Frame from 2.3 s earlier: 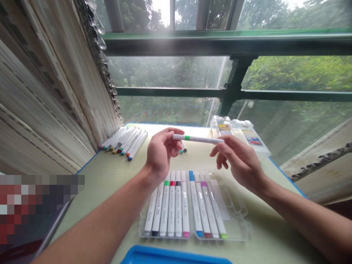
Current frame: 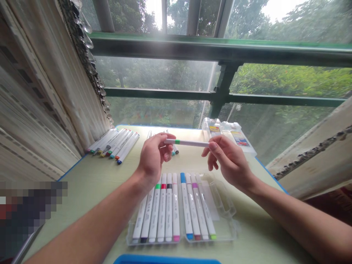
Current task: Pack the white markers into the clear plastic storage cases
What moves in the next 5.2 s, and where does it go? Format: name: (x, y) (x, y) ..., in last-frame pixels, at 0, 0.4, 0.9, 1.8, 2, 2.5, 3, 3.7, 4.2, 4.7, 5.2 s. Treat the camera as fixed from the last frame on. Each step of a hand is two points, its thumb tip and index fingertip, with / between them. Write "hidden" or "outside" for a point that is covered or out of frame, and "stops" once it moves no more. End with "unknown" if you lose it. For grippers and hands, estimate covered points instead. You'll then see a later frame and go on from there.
white marker with green band: (189, 143) (189, 143) (188, 143) (193, 146) (190, 146) (191, 152) (192, 151) (192, 142) (191, 145) (189, 151) (194, 155)
left hand: (169, 137)/(174, 139) (169, 140)/(173, 138) (170, 138)/(175, 136) (186, 138)/(190, 140) (174, 135)/(178, 137) (175, 142)/(179, 141) (175, 140)/(180, 141) (173, 127)/(181, 134) (171, 125)/(180, 135) (180, 131)/(185, 141) (187, 138)/(191, 144)
right hand: (211, 144)/(209, 150) (208, 147)/(208, 145) (206, 146)/(203, 146) (197, 155)/(196, 154) (200, 155)/(197, 149) (201, 164)/(195, 153) (201, 162)/(200, 155) (212, 141)/(209, 159) (208, 144)/(214, 169) (198, 159)/(197, 165) (195, 165)/(192, 160)

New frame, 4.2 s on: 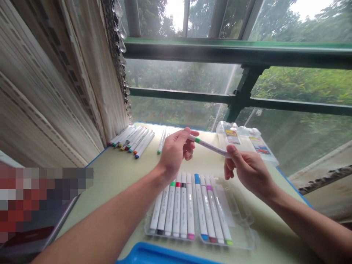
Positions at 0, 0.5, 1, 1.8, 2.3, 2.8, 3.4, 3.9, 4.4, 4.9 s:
white marker with green band: (208, 146) (208, 152) (213, 156) (227, 183) (228, 203) (229, 211) (232, 212) (231, 213) stops
left hand: (192, 125)/(199, 135) (200, 131)/(202, 142) (206, 139)/(209, 145) (217, 159)/(220, 152) (213, 163)/(215, 167) (215, 170)/(218, 171) (209, 199)/(237, 213) (213, 204)/(236, 221) (214, 204)/(235, 220) (201, 170)/(209, 173)
right hand: (228, 147)/(232, 173) (216, 161)/(214, 167) (212, 166)/(209, 161) (215, 173)/(210, 155) (215, 180)/(214, 174) (213, 183)/(216, 179) (221, 189)/(218, 179) (225, 200)/(217, 181) (219, 190)/(218, 182) (216, 167)/(226, 175)

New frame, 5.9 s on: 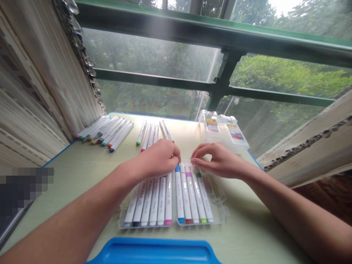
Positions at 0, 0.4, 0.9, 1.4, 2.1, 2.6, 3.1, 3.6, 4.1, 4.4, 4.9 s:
white marker with dark blue end: (123, 136) (123, 136) (123, 136) (123, 136) (123, 136) (123, 136) (123, 136) (123, 136) (125, 137) (127, 138) (135, 139)
white marker with orange end: (119, 133) (119, 133) (119, 133) (119, 133) (119, 133) (119, 133) (119, 133) (120, 134) (121, 134) (121, 134) (128, 135)
white marker with light blue end: (114, 132) (114, 132) (114, 132) (114, 132) (114, 132) (114, 132) (114, 132) hidden hidden hidden (126, 134)
left hand: (173, 160)/(181, 168) (177, 161)/(184, 168) (177, 163)/(184, 169) (182, 168)/(193, 168) (183, 168)/(193, 171) (182, 167)/(192, 166) (168, 141)/(172, 143) (112, 127)/(112, 125) (117, 129)/(111, 128) (114, 129)/(112, 128) (117, 131)/(114, 128)
right hand: (194, 162)/(194, 168) (193, 165)/(195, 167) (203, 192)/(194, 167) (201, 188)/(192, 167) (203, 170)/(195, 163) (203, 164)/(198, 166) (196, 155)/(196, 159) (194, 154)/(193, 159) (193, 157)/(193, 162) stops

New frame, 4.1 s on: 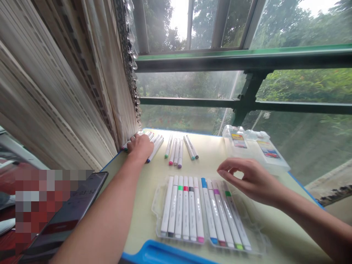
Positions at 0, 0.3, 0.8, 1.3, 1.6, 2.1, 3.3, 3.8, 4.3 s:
plain white marker: hidden hidden (151, 137) (162, 132) (199, 129) (214, 147) (222, 156) (221, 158) (228, 153)
white marker with dark blue end: (156, 149) (158, 150) (164, 151) stops
white marker with orange end: (154, 147) (155, 147) (161, 148) (165, 147) stops
left hand: (151, 142)/(145, 141) (148, 142)/(146, 141) (150, 144)/(147, 141) (163, 131)/(161, 131) (196, 133)/(195, 133) (206, 149)/(210, 151) (210, 166)/(216, 167) (214, 175)/(216, 174) (225, 171)/(221, 170)
right hand: (220, 173)/(220, 178) (221, 174)/(221, 179) (220, 174)/(220, 180) (219, 174)/(220, 180) (220, 166)/(220, 171) (231, 153)/(225, 155) (237, 146)/(231, 145) (228, 156)/(221, 149) (221, 165)/(223, 169)

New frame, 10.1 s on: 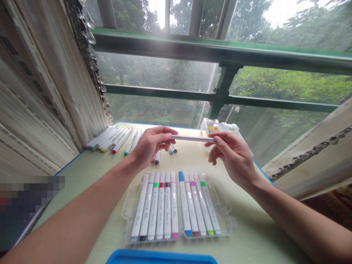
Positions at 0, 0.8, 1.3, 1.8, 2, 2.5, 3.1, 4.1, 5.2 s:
plain white marker: (193, 139) (192, 138) (191, 137) (190, 138) (191, 138) (192, 137) (191, 136) (189, 137) (193, 161)
left hand: (174, 136)/(177, 135) (174, 137)/(179, 135) (174, 134)/(179, 134) (171, 133)/(178, 133) (171, 133)/(178, 134) (172, 135)/(177, 135) (172, 134)/(177, 134) (175, 130)/(179, 128) (192, 170)/(200, 163)
right hand: (215, 137)/(209, 138) (213, 139)/(210, 138) (212, 141)/(208, 138) (212, 140)/(208, 137) (212, 141)/(209, 137) (211, 140)/(206, 134) (209, 140)/(205, 137) (201, 150)/(200, 147) (196, 159)/(194, 158)

